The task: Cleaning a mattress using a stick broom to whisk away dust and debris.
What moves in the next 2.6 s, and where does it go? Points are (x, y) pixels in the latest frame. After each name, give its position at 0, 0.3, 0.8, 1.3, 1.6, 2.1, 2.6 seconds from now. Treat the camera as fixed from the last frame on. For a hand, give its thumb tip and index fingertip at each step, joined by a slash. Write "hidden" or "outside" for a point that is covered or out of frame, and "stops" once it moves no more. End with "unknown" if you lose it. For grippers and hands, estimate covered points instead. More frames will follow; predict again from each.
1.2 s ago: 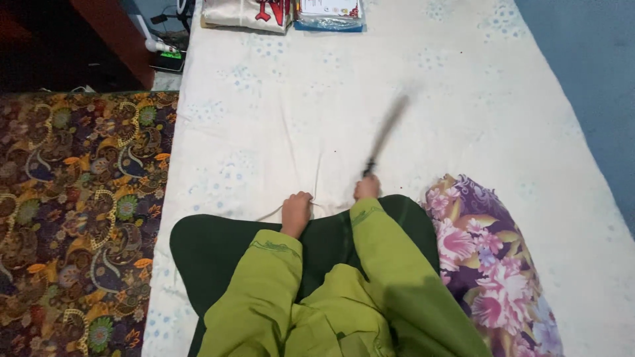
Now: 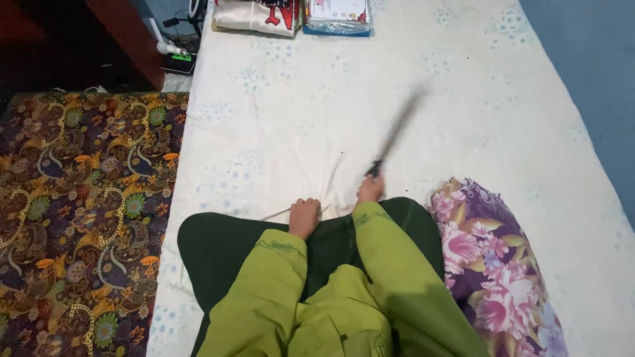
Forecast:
stick broom with black binding: (390, 144) (276, 166) (398, 146) (263, 180) (396, 153) (278, 154) (408, 142)
left hand: (318, 212)/(317, 209) (322, 218)/(319, 213) (320, 217)/(317, 213) (306, 222)/(312, 221) (315, 218)/(314, 213) (313, 209)/(313, 201) (314, 203)/(299, 185)
right hand: (361, 175)/(363, 166) (316, 198)/(310, 189) (372, 176)/(372, 174) (316, 197)/(305, 190) (371, 179)/(370, 176) (328, 183)/(321, 178) (386, 170)/(382, 168)

